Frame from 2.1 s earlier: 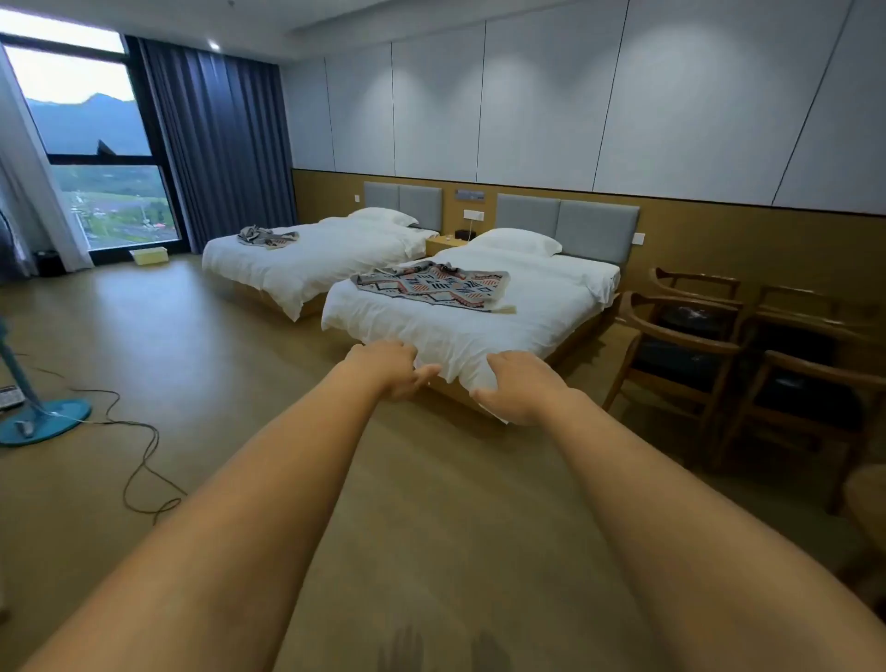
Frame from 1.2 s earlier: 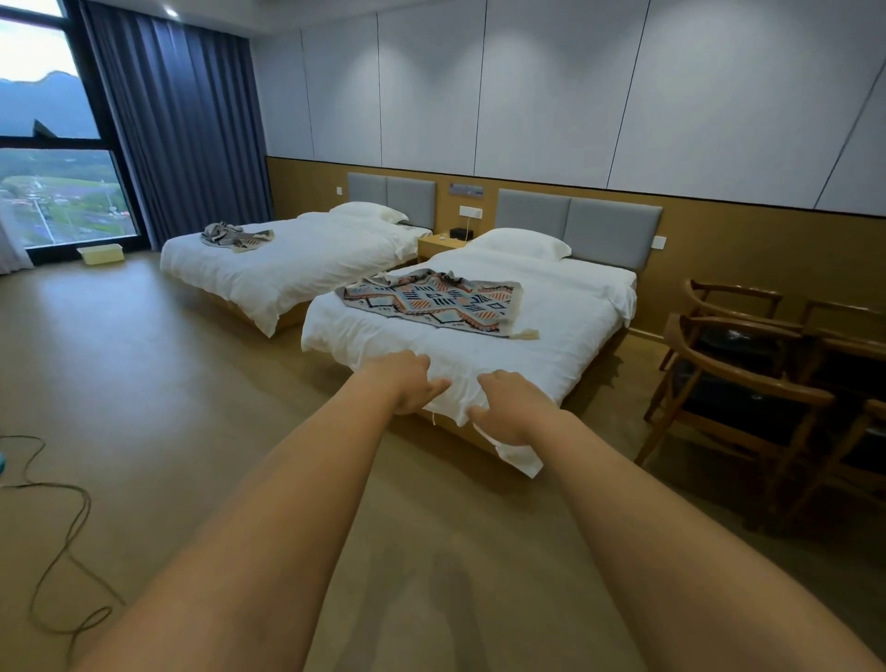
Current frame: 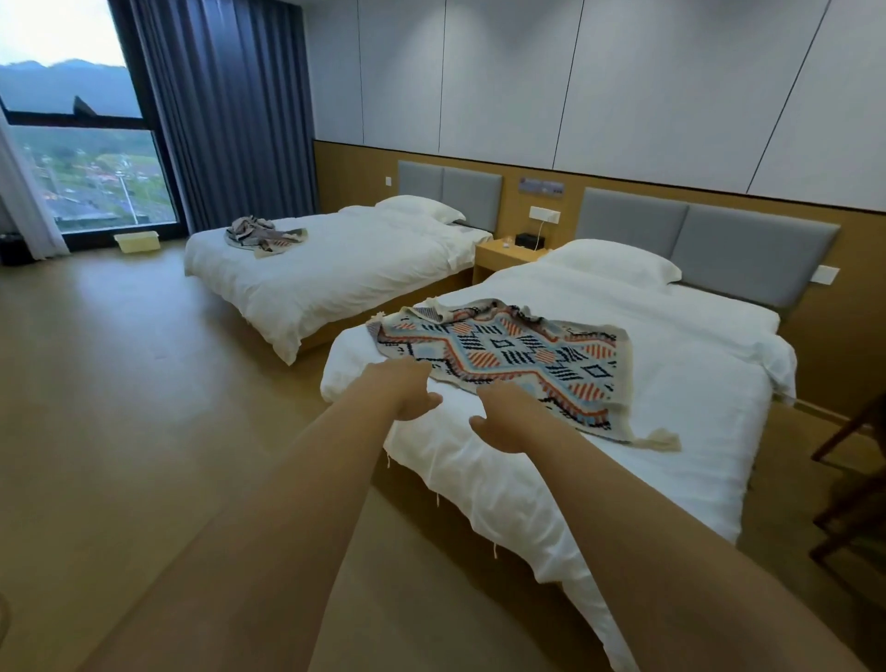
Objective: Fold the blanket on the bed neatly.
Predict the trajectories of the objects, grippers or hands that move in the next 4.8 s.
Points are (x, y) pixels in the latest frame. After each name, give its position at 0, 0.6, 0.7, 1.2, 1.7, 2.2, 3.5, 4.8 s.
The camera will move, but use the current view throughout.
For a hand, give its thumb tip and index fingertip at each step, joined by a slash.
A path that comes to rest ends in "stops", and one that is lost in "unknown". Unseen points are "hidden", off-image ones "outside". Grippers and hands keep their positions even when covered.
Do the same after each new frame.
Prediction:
patterned knitted blanket with tassels: (512, 356) (512, 356) (512, 356) (512, 356) (512, 356) (512, 356) (498, 358) (477, 334)
left hand: (444, 393)/(428, 364) (382, 297)/(385, 290) (385, 290)/(385, 286) (379, 253)/(380, 248) (368, 247)/(374, 245) (395, 266)/(405, 267) (434, 300)/(442, 305) (454, 282)/(460, 287)
right hand: (470, 412)/(479, 393) (398, 314)/(408, 309) (399, 306)/(407, 300) (393, 278)/(401, 275) (384, 270)/(396, 271) (407, 276)/(412, 281) (423, 299)/(428, 303) (442, 286)/(454, 292)

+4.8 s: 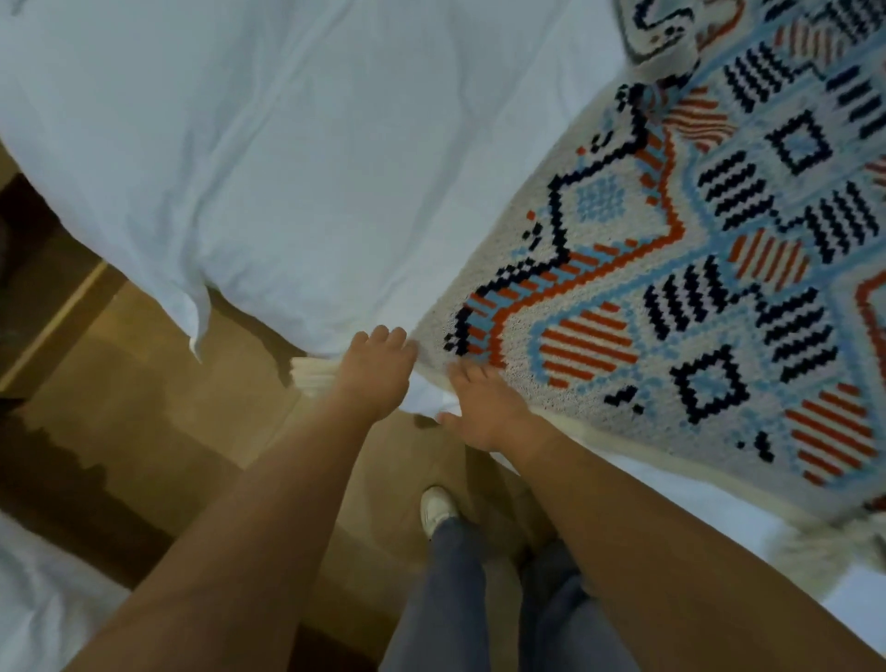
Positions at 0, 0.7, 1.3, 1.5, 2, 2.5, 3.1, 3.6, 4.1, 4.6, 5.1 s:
patterned knitted blanket with tassels: (748, 222) (738, 197) (698, 194) (708, 195) (701, 197) (712, 189) (710, 172) stops
left hand: (394, 363)/(410, 335) (719, 461)/(727, 439) (787, 499)/(787, 483) (793, 534)/(790, 521) (821, 555)/(809, 543) (841, 533)/(825, 523) outside outside outside outside outside
right hand: (437, 410)/(447, 355) (791, 496)/(795, 463) outside/(880, 550) outside outside outside outside outside outside outside outside

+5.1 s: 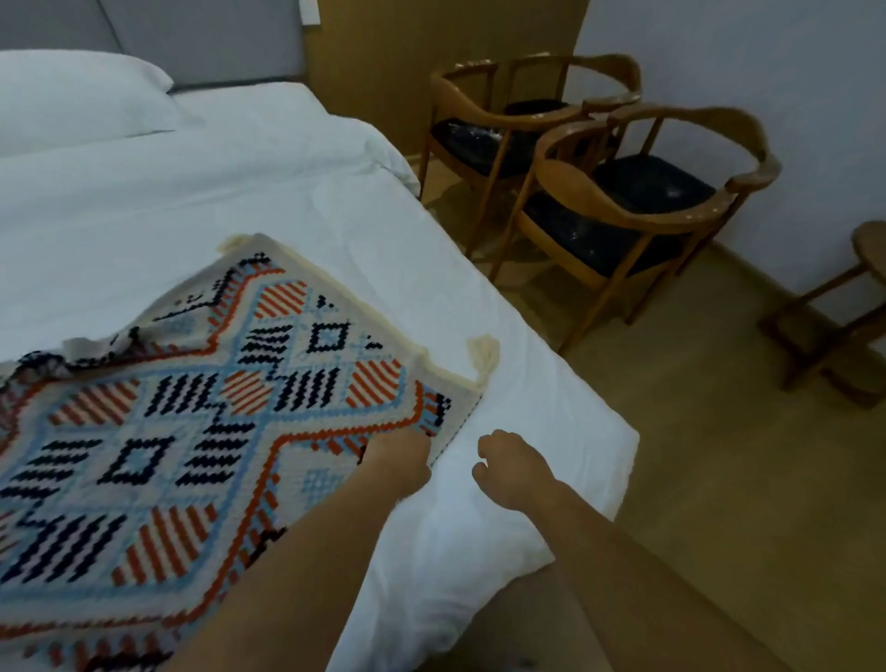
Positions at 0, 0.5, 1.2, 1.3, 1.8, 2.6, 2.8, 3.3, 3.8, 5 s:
patterned knitted blanket with tassels: (166, 450) (183, 446) (198, 444) (211, 454) (226, 465) (177, 456) (177, 456) (177, 456) (254, 367) (231, 439)
left hand: (424, 455)/(416, 446) (448, 433)/(430, 421) (476, 465)/(466, 443) (500, 484)/(490, 462) (507, 517)/(496, 495) (346, 363)/(340, 362) (327, 331)/(318, 330) (317, 313)/(301, 305) (358, 291)/(341, 285) (465, 439)/(440, 417)
right hand: (479, 456)/(481, 452) (469, 383)/(468, 378) (509, 408)/(517, 411) (532, 424)/(539, 428) (547, 438)/(549, 437) (386, 340)/(390, 342) (344, 308)/(349, 307) (315, 292)/(312, 262) (364, 253)/(363, 246) (464, 424)/(474, 411)

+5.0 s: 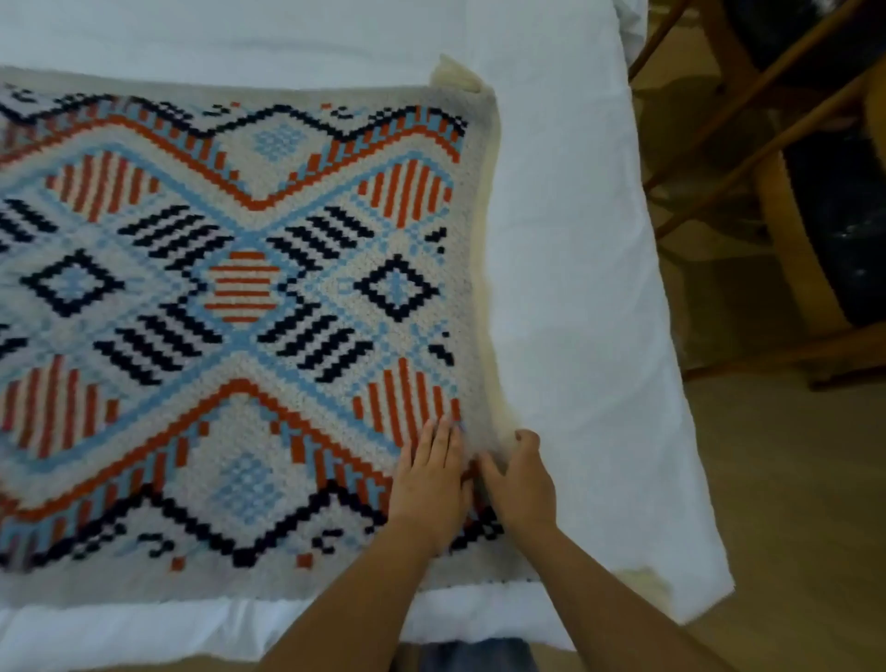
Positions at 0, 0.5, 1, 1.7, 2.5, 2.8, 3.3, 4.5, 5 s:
patterned knitted blanket with tassels: (166, 298) (34, 355) outside outside outside outside outside outside outside
left hand: (468, 469)/(453, 416) (504, 560)/(471, 620) (229, 560)/(244, 566) outside outside outside outside outside outside
right hand: (480, 447)/(507, 434) (466, 593)/(462, 589) (233, 525)/(267, 586) outside outside outside outside outside outside

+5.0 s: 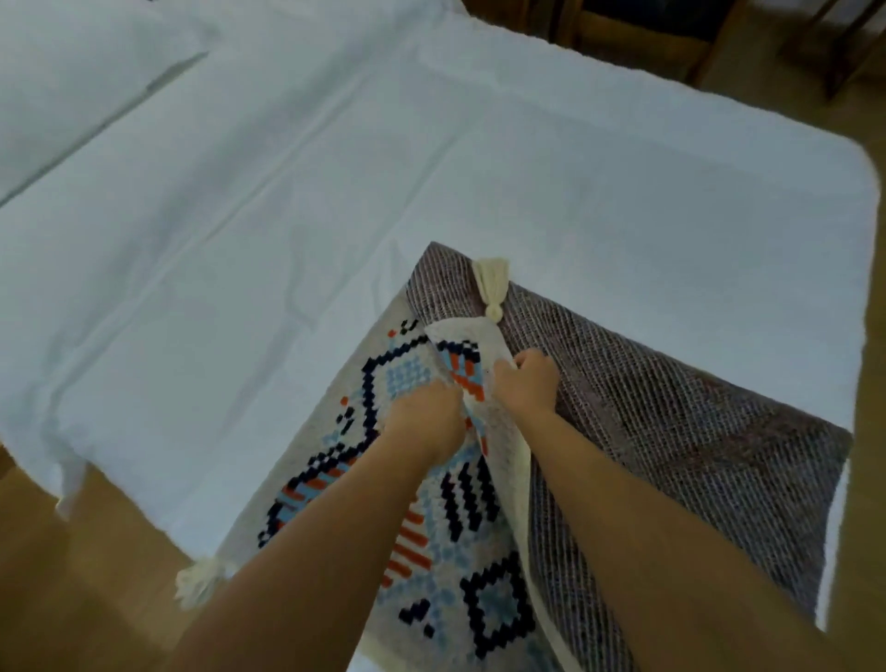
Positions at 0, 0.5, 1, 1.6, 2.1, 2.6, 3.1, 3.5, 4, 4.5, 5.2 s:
patterned knitted blanket with tassels: (540, 464) (527, 476) (490, 497) (434, 475) (472, 515) (528, 501) (545, 517) (545, 520) (551, 521) (525, 520) (540, 512)
left hand: (456, 406)/(453, 399) (420, 364)/(407, 363) (260, 496)/(256, 480) (208, 555)/(214, 555) (288, 584)/(282, 589) (453, 630)/(471, 603) outside outside/(448, 637) (393, 666)/(397, 649) (330, 653)/(348, 621) outside
right hand: (502, 359)/(510, 361) (438, 369)/(436, 373) (248, 538)/(257, 538) (247, 578)/(253, 550) (319, 614)/(325, 608) outside outside outside outside outside/(406, 658) outside

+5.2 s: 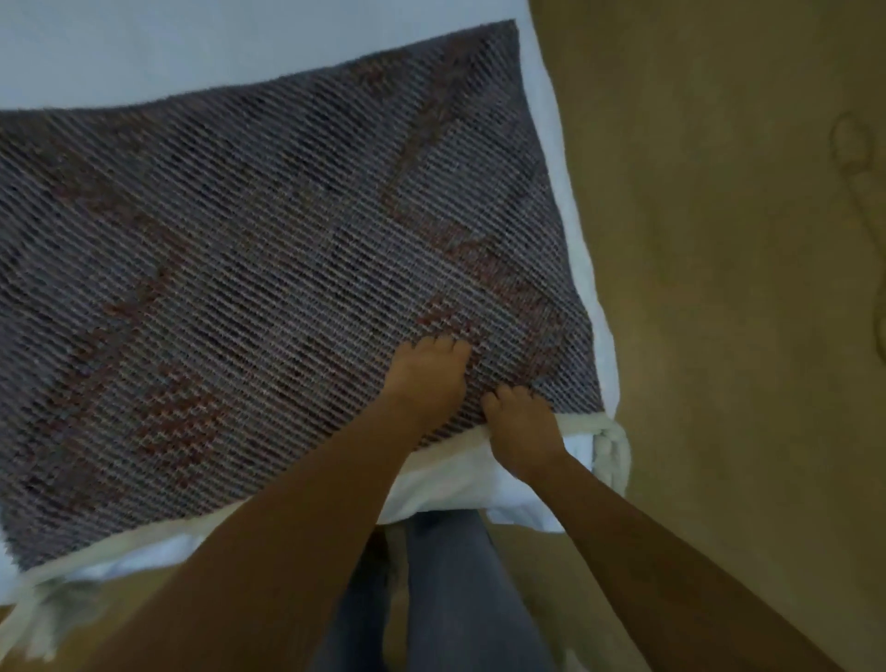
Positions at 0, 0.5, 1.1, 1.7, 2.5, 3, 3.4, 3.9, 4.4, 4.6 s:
patterned knitted blanket with tassels: (284, 284) (334, 238) (307, 225) (241, 306) (179, 313) (179, 300) (169, 307) (179, 300) stops
left hand: (459, 366)/(458, 342) (537, 268)/(540, 245) (519, 223)/(525, 209) (170, 194)/(181, 171) outside outside outside outside (8, 128)/outside (57, 109)/(50, 93)
right hand: (506, 434)/(498, 417) (557, 314)/(569, 307) (530, 305)/(536, 318) (153, 368)/(161, 372) outside/(3, 460) (61, 552)/(111, 535) outside/(17, 611) (111, 416)/(108, 435) (125, 174)/(146, 151) (112, 121)/(134, 84)

